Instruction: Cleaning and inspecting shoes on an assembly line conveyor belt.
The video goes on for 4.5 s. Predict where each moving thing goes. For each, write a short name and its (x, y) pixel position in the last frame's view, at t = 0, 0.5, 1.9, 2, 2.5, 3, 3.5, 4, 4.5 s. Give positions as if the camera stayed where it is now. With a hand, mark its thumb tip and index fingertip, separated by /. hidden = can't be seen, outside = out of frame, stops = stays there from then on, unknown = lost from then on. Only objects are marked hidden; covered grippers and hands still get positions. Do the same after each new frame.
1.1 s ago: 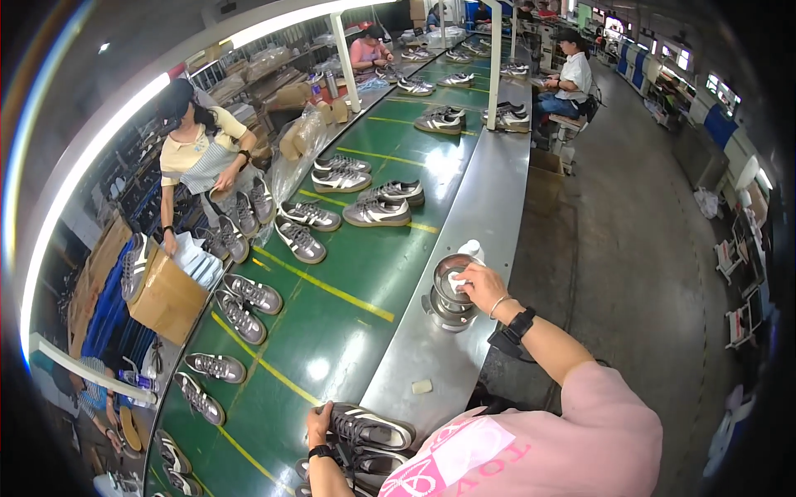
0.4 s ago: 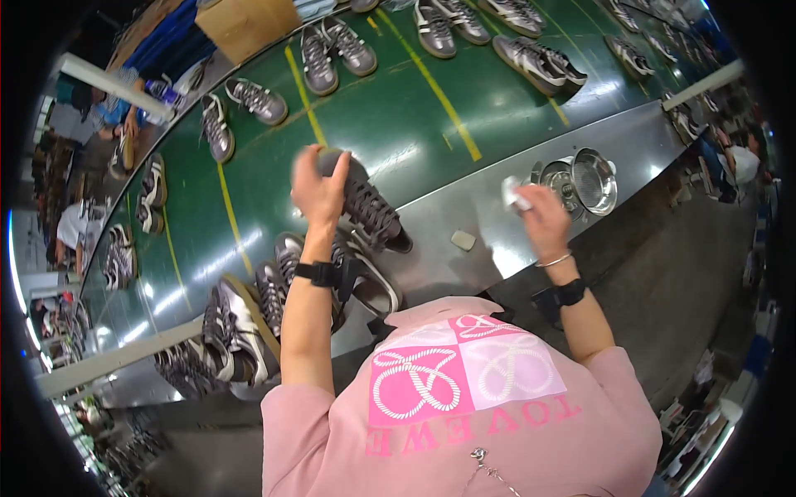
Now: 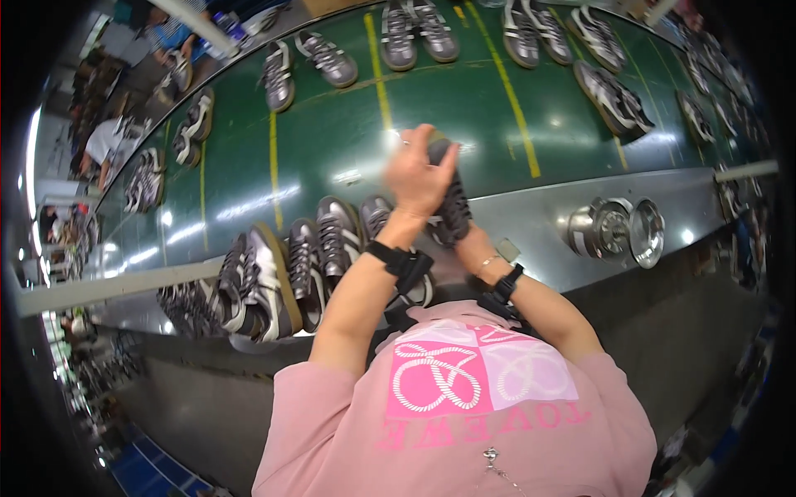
small white cloth: hidden hidden (524, 211) (520, 211) (519, 216) (508, 222) (496, 226) (483, 230) (469, 234)
metallic gray sneaker with white stripes: (448, 195) (434, 216) (431, 269) (438, 262) (457, 257) stops
metallic gray sneaker with white stripes: (388, 236) (388, 236) (388, 236) (388, 236) (405, 256) (370, 201) (446, 163) (478, 173) (474, 164)
left hand: (455, 147)/(431, 131) (468, 153)/(443, 134) (434, 161)/(416, 147) (437, 183)/(422, 164) (402, 194)/(392, 188) (362, 119)/(345, 116) (443, 95)/(414, 82) (498, 107)/(476, 85) (480, 99)/(457, 79)
right hand: (455, 242)/(447, 235) (459, 241)/(457, 235) (534, 218)/(522, 206) (532, 217)/(522, 206) (526, 218)/(517, 209) (517, 225)/(508, 216) (466, 225)/(456, 220) (464, 231)/(452, 224) (482, 235)/(468, 230)

